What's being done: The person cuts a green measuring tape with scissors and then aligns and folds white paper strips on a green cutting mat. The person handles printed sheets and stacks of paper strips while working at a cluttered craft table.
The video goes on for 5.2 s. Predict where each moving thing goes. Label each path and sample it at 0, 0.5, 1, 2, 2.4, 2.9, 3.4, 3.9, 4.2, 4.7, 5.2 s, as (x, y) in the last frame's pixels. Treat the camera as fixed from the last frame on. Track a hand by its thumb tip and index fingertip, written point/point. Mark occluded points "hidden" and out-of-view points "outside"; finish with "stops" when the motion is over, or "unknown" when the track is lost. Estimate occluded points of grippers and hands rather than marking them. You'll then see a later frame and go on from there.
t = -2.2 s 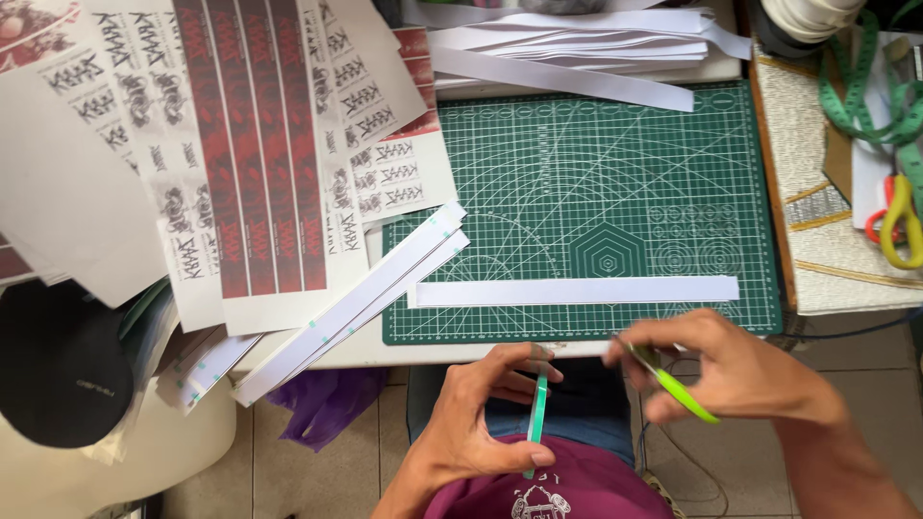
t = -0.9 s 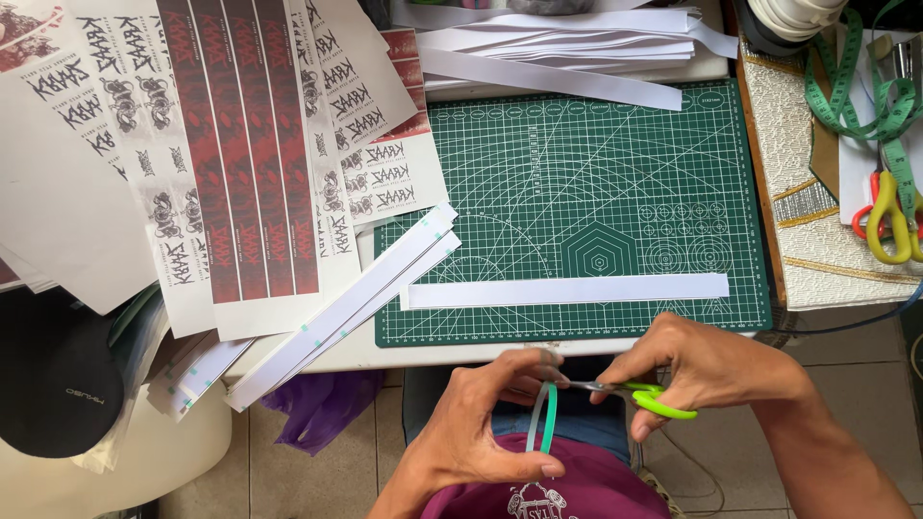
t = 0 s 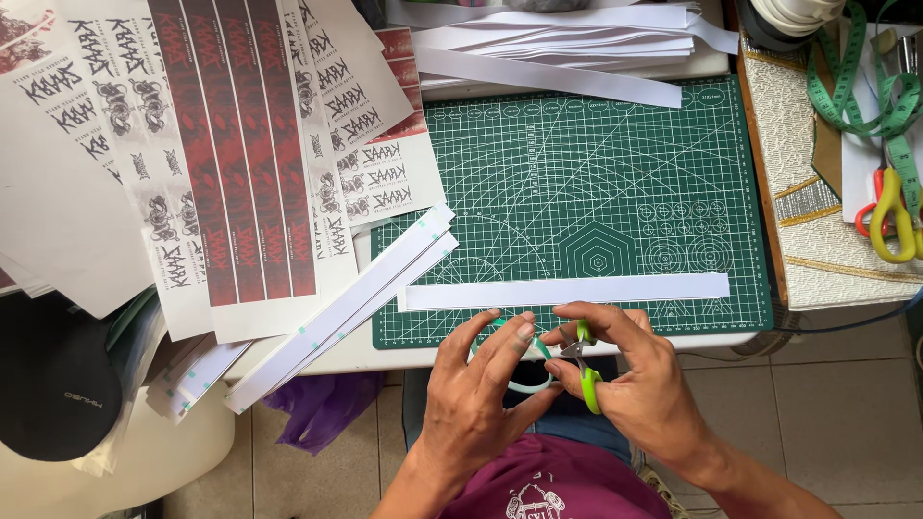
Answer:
green tape roll: (516, 360) (532, 383) (545, 406) (531, 423) (533, 426) (536, 428) (531, 424) (526, 401) (528, 389) (543, 400) (543, 311)
small green-handled scissors: (581, 360) (585, 354) (587, 332) (632, 386) (613, 392) (612, 393) (624, 386) (649, 187) (644, 183) (652, 185) (652, 185)
left hand: (552, 384)/(523, 328) (571, 424)/(526, 322) (572, 457)/(540, 329) (552, 474)/(515, 325) (552, 476)/(523, 328) (554, 477)/(531, 330) (552, 472)/(520, 326) (555, 447)/(478, 308) (560, 432)/(480, 305) (573, 447)/(517, 320) (567, 350)/(518, 236)
right hand: (550, 374)/(556, 312) (554, 360)/(563, 299) (553, 348)/(565, 278) (632, 442)/(605, 397) (622, 450)/(594, 404) (623, 452)/(591, 399) (630, 435)/(594, 389) (653, 212)/(664, 197) (637, 214)/(640, 199) (560, 348)/(555, 338) (647, 310)/(645, 299)

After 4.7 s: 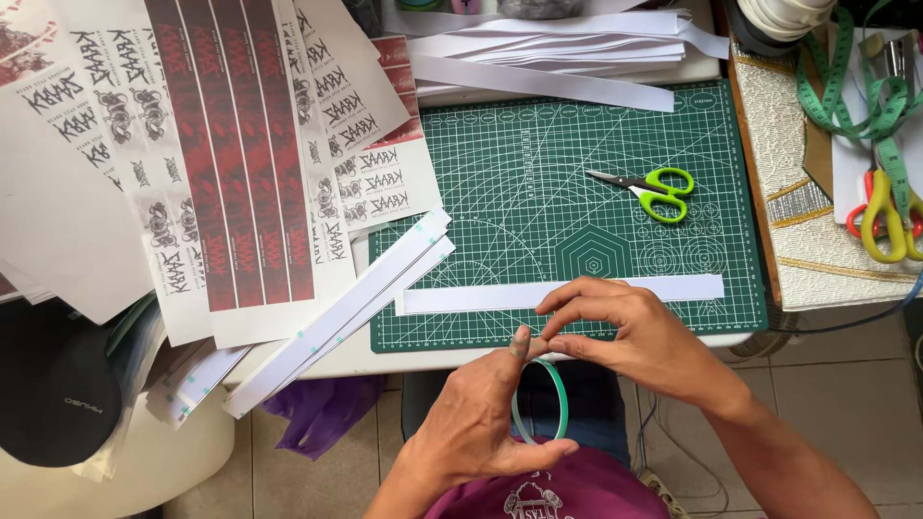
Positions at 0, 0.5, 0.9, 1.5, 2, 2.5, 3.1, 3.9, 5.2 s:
green tape roll: (539, 401) (539, 313) (525, 269) (508, 215) stops
left hand: (570, 447)/(513, 321) (564, 352)/(514, 239) (552, 229)/(553, 134) (577, 362)/(579, 320) (590, 377)/(586, 312) (591, 378)/(588, 313) (591, 379)/(586, 311) (593, 375)/(580, 298) (595, 383)/(568, 313)
right hand: (556, 349)/(552, 340) (642, 311)/(641, 301) (651, 283)/(647, 278) (716, 222)/(705, 213) (582, 271)/(586, 269) (560, 276)/(568, 274) (560, 274)/(568, 274) (559, 275)/(568, 275) (555, 282)/(566, 256)

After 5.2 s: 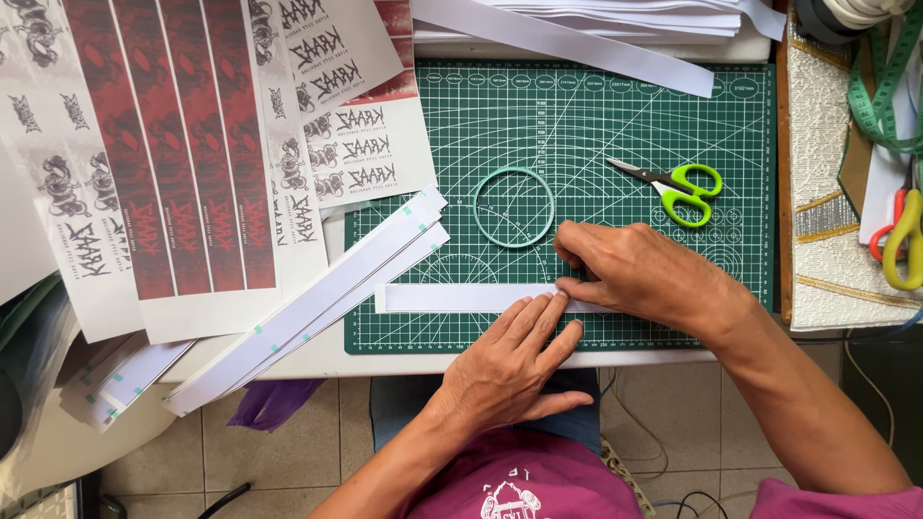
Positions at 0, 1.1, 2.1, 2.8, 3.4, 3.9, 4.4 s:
left hand: (593, 399)/(570, 322) (585, 394)/(568, 321) (475, 373)/(436, 307) (476, 371)/(432, 302) (478, 374)/(439, 302) stops
right hand: (561, 289)/(576, 260) (600, 344)/(602, 308) (702, 335)/(715, 315) (641, 326)/(643, 301) (462, 313)/(467, 280) (447, 265)/(440, 196) (419, 255)/(383, 151)

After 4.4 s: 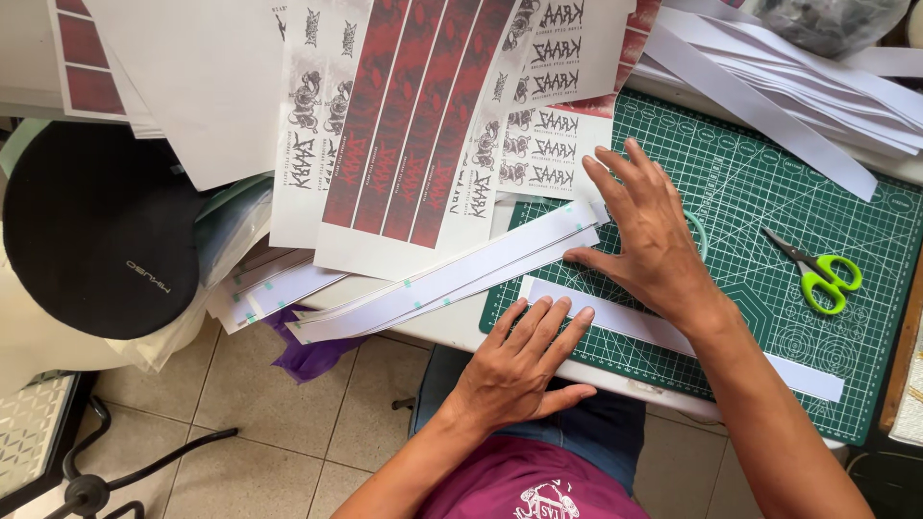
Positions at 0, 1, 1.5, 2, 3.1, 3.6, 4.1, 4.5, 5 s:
left hand: (594, 390)/(584, 310) (597, 386)/(580, 314) (597, 386)/(579, 313) (597, 387)/(580, 314) (595, 385)/(575, 309) (597, 388)/(572, 312) (595, 394)/(562, 326) (591, 392)/(562, 324) (612, 417)/(596, 327)
right hand: (566, 265)/(586, 163) (546, 280)/(545, 254) (540, 277)/(536, 252) (540, 279)/(535, 255) (548, 278)/(552, 247) (581, 304)/(545, 277) (574, 301)/(543, 277) (621, 324)/(593, 295) (661, 388)/(656, 367)

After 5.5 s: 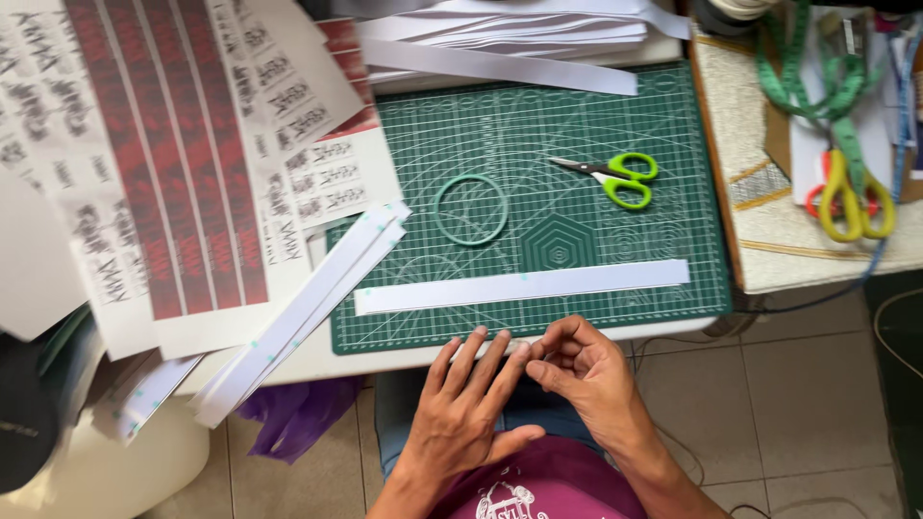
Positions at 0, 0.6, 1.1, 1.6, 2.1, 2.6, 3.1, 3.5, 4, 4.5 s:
left hand: (544, 429)/(519, 346) (606, 419)/(598, 332) (694, 363)/(677, 295) (702, 361)/(671, 283) (712, 356)/(671, 275) (713, 364)/(677, 275) (723, 376)/(680, 272) (721, 379)/(678, 274) (723, 376)/(676, 275) (718, 382)/(670, 277)
right hand: (535, 365)/(544, 343) (628, 374)/(647, 357) (712, 277)/(715, 255) (684, 259)/(675, 239) (676, 258)/(658, 239) (671, 259)/(653, 243) (671, 252)/(652, 235) (681, 258)/(688, 227) (681, 259)/(686, 230) (704, 304)/(682, 265)

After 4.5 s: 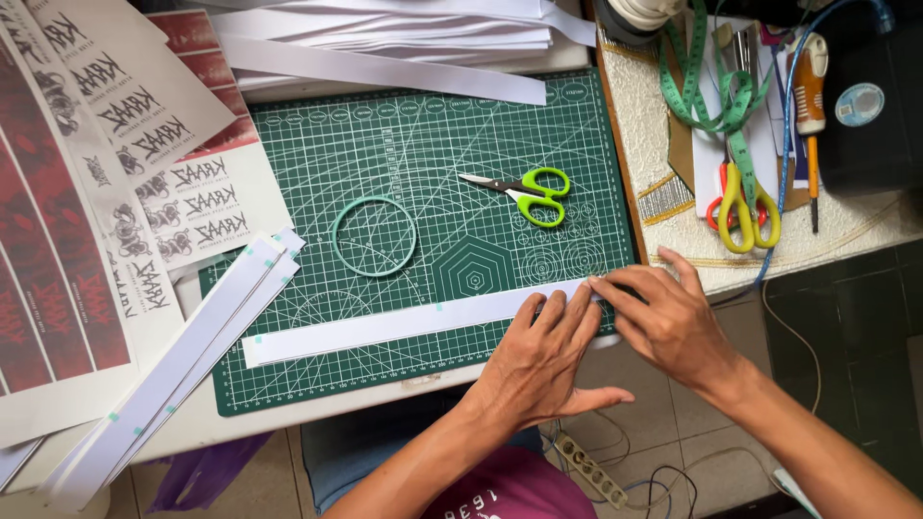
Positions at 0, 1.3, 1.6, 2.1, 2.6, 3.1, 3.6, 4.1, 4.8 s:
green tape roll: (375, 236) (375, 236) (375, 236) (382, 292) (340, 348) (340, 362) (334, 367) (369, 403) (388, 468)
left hand: (631, 402)/(585, 297) (563, 379)/(553, 338) (427, 392)/(419, 376) (380, 373)/(369, 345) (387, 378)/(388, 339) (395, 390)/(385, 370) (387, 400)/(379, 383) (418, 429)/(371, 346) (417, 487)/(391, 369)
right hand: (617, 317)/(595, 281) (545, 250)/(541, 231) (408, 255)/(437, 250) (420, 273)/(433, 276) (392, 385)/(401, 364) (390, 380)/(379, 340) (390, 374)/(387, 347) (389, 369)/(390, 353) (396, 382)/(398, 365)

